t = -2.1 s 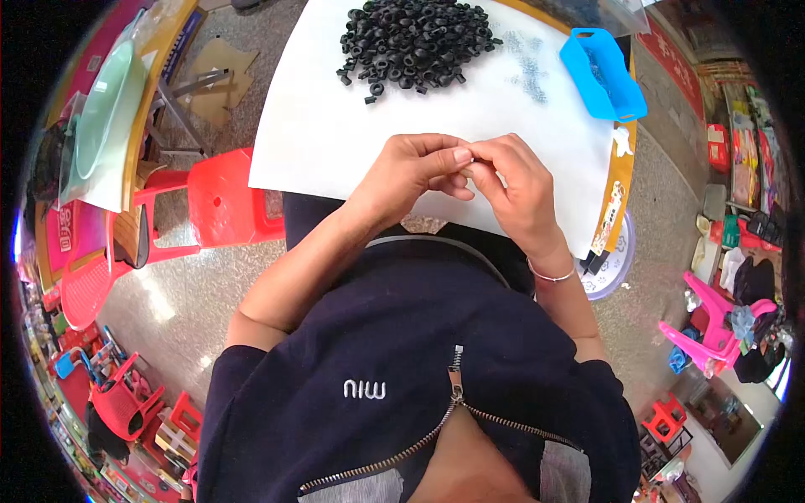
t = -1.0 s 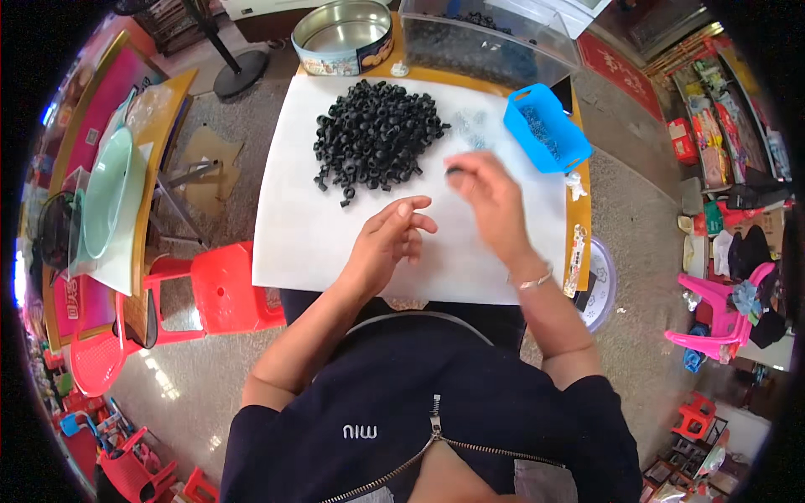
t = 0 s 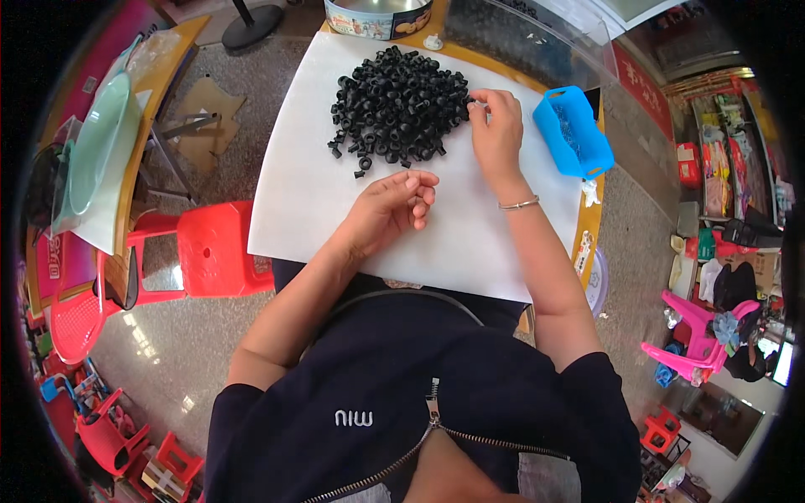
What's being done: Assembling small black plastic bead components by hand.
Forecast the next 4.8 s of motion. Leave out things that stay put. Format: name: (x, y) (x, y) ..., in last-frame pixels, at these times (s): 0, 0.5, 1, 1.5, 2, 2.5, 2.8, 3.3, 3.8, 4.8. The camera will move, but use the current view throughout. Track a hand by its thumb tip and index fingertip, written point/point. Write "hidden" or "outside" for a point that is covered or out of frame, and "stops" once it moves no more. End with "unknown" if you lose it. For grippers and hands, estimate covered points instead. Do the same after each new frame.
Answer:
round black plastic bead: hidden (465, 111) (462, 173) (453, 191) (428, 190) (430, 193) (429, 191) (444, 189) (456, 186) (434, 183)
left hand: (414, 177)/(435, 181) (416, 177)/(435, 182) (433, 178)/(441, 171) (445, 188)/(453, 185) (421, 188)/(433, 182) (423, 188)/(434, 184) (423, 186)/(435, 182) (437, 185)/(447, 181) (450, 182)/(461, 179) (427, 179)/(438, 179)
right hand: (474, 107)/(473, 95) (466, 117)/(464, 103) (472, 179)/(471, 159) (467, 199)/(464, 188) (517, 173)/(519, 164) (517, 180)/(518, 175) (508, 186)/(513, 180) (507, 190)/(507, 186) (472, 195)/(476, 190) (486, 136)/(483, 131)

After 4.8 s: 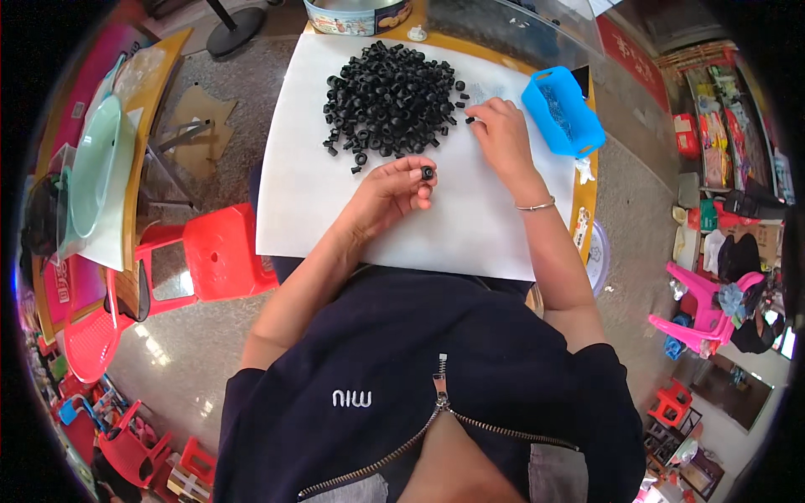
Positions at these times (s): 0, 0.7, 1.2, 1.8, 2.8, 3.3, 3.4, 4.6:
small black plastic plunger: (470, 119) (435, 161) (430, 169) (430, 171) (437, 172) (437, 176) (437, 177) hidden
left hand: (420, 169)/(431, 167) (413, 163)/(429, 157) (418, 167)/(432, 160) (421, 167)/(434, 162) (424, 169)/(434, 166) (427, 173)/(437, 171) (428, 173)/(438, 171) (430, 180)/(443, 185)
right hand: (475, 121)/(472, 117) (446, 168)/(442, 154) (446, 168)/(436, 158) (447, 176)/(435, 165) (447, 174)/(441, 164) (447, 177)/(438, 168) (447, 178)/(438, 168) (425, 165)/(415, 163)

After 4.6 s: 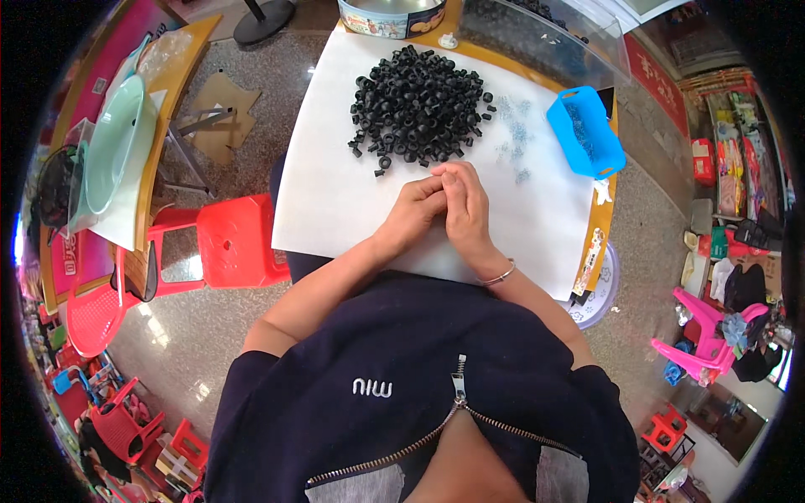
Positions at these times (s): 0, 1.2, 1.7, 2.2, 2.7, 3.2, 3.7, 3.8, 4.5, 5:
round black plastic bead: hidden (456, 189) (464, 187) (463, 186) (463, 186) (465, 187) (459, 185) (459, 186) (456, 188) (477, 162)
small black plastic plunger: hidden (461, 190) (475, 184) (481, 182) (475, 184) (471, 187) hidden hidden hidden hidden
left hand: (453, 190)/(465, 195) (449, 184)/(458, 180) (453, 182)/(466, 179) (453, 180)/(467, 177) (453, 181)/(466, 176) (456, 184)/(467, 177) (456, 188)/(461, 180) (455, 188)/(460, 181) (448, 185)/(456, 181) (454, 185)/(463, 182)
right hand: (449, 175)/(440, 172) (471, 195)/(465, 180) (480, 193)/(474, 179) (490, 192)/(483, 176) (488, 188)/(481, 182) (485, 188)/(480, 184) (470, 193)/(477, 188) (471, 193)/(475, 188) (470, 199)/(468, 184) (473, 197)/(476, 180)

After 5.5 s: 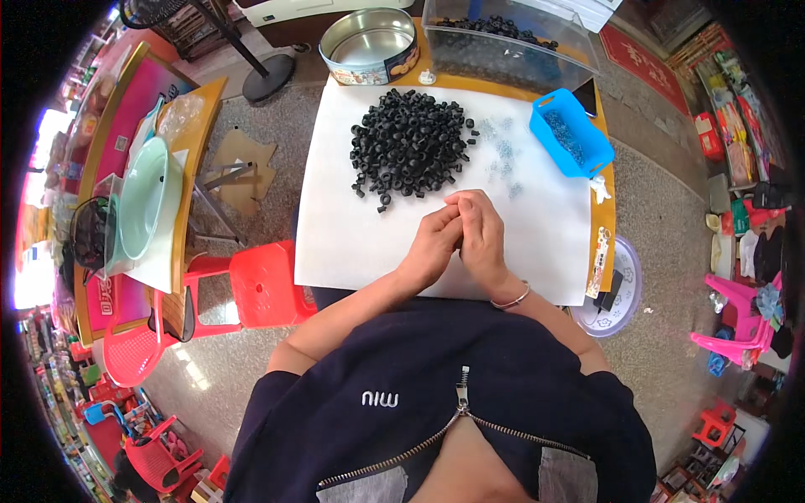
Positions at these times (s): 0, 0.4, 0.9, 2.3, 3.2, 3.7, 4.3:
round black plastic bead: (479, 158) (490, 136) hidden hidden hidden hidden hidden
round black plastic bead: (469, 123) (469, 123) (469, 123) (457, 208) (469, 219) (454, 210) (448, 206)
left hand: (469, 213)/(478, 219) (436, 197)/(456, 206) (432, 205)/(447, 207) (456, 215)/(455, 204) (467, 227)/(465, 212) (449, 214)/(454, 204) (439, 206)/(449, 199)
right hand: (464, 199)/(452, 197) (496, 147)/(492, 134) (482, 93)/(481, 89) (466, 212)/(466, 200) (481, 226)/(478, 217) (530, 195)/(529, 189) (523, 192)/(521, 186)

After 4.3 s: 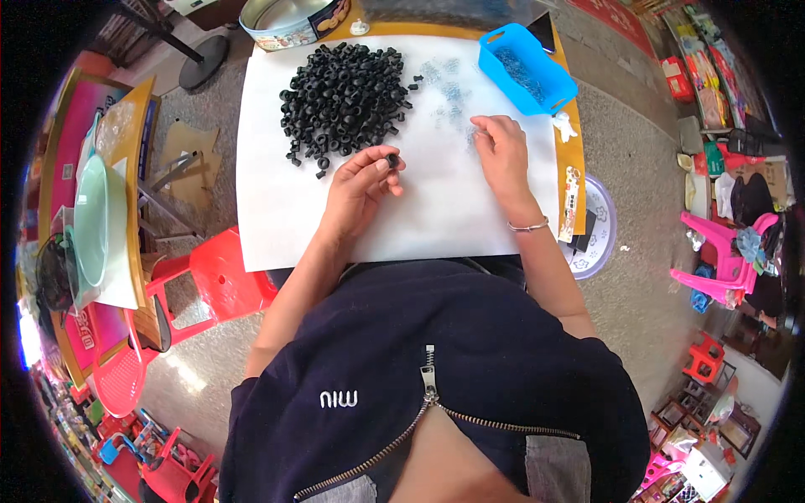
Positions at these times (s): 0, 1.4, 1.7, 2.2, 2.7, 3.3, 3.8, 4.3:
right hand: (478, 134)/(475, 129) (489, 134)/(485, 126) (488, 141)/(483, 132) (483, 138)/(482, 134) (404, 135)/(406, 125) (405, 153)/(400, 145) (407, 158)/(406, 153) (404, 160)/(410, 159)

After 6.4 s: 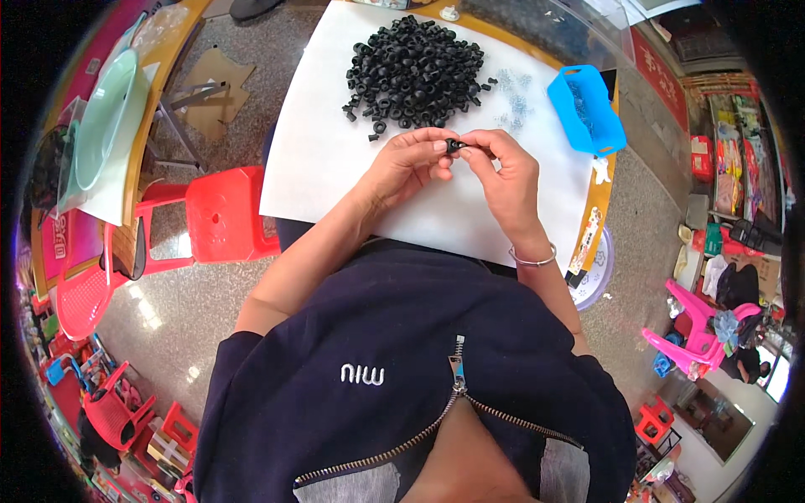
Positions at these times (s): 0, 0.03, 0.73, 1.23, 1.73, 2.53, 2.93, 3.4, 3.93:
left hand: (442, 142)/(453, 136) (442, 143)/(454, 137) (448, 149)/(457, 144) (453, 155)/(462, 150) (457, 170)/(463, 164) (454, 159)/(465, 162) (455, 143)/(470, 159) (434, 129)/(461, 143) (439, 134)/(463, 143)
right hand: (471, 149)/(466, 138) (470, 149)/(465, 138) (473, 158)/(467, 145) (473, 164)/(471, 153) (471, 171)/(467, 164) (464, 155)/(458, 147) (458, 150)/(449, 141) (576, 12)/outside (474, 98)/(483, 86)

